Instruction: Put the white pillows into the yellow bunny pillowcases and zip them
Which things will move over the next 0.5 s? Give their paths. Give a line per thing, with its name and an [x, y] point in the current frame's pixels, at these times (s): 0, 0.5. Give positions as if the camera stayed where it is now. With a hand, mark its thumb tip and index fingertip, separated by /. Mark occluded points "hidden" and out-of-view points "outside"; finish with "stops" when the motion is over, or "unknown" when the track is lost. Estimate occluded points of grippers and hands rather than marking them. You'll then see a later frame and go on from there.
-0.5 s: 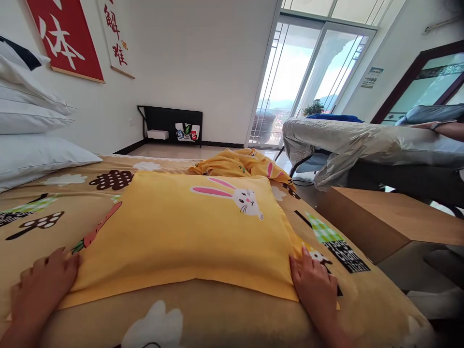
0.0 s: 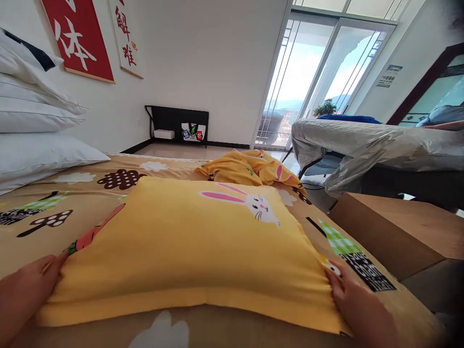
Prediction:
pillow in yellow bunny pillowcase: [194, 246] [208, 235]
right hand: [329, 270]/[328, 265] [277, 156]/[280, 144]

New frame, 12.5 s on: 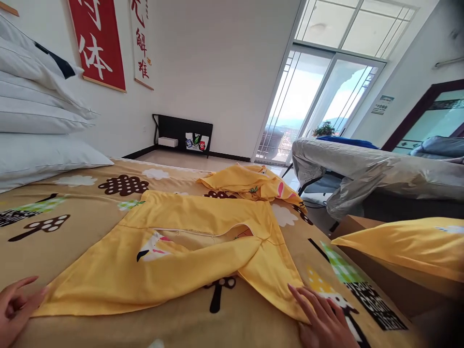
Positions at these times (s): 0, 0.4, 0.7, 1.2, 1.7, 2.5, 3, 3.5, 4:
empty yellow bunny pillowcase: [192, 246] [195, 252] [196, 257] [200, 266] [198, 266] [199, 266] [201, 263] [202, 262] [202, 256]

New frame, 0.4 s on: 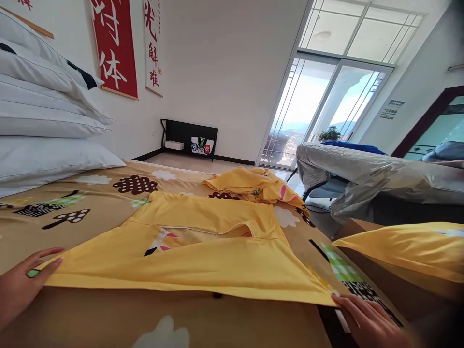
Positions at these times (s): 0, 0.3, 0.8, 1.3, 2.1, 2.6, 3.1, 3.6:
empty yellow bunny pillowcase: [200, 246] [202, 250] [205, 257] [203, 257] [204, 257] [206, 255] [206, 255] [207, 251]

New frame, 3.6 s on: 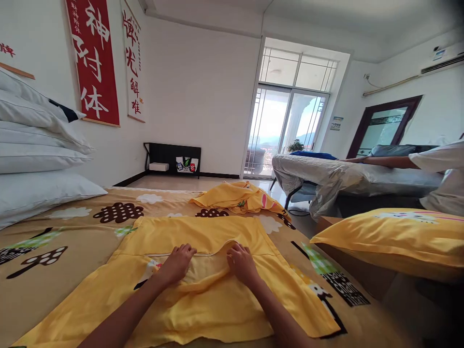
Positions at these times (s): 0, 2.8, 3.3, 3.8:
empty yellow bunny pillowcase: [199, 271] hidden hidden [197, 283]

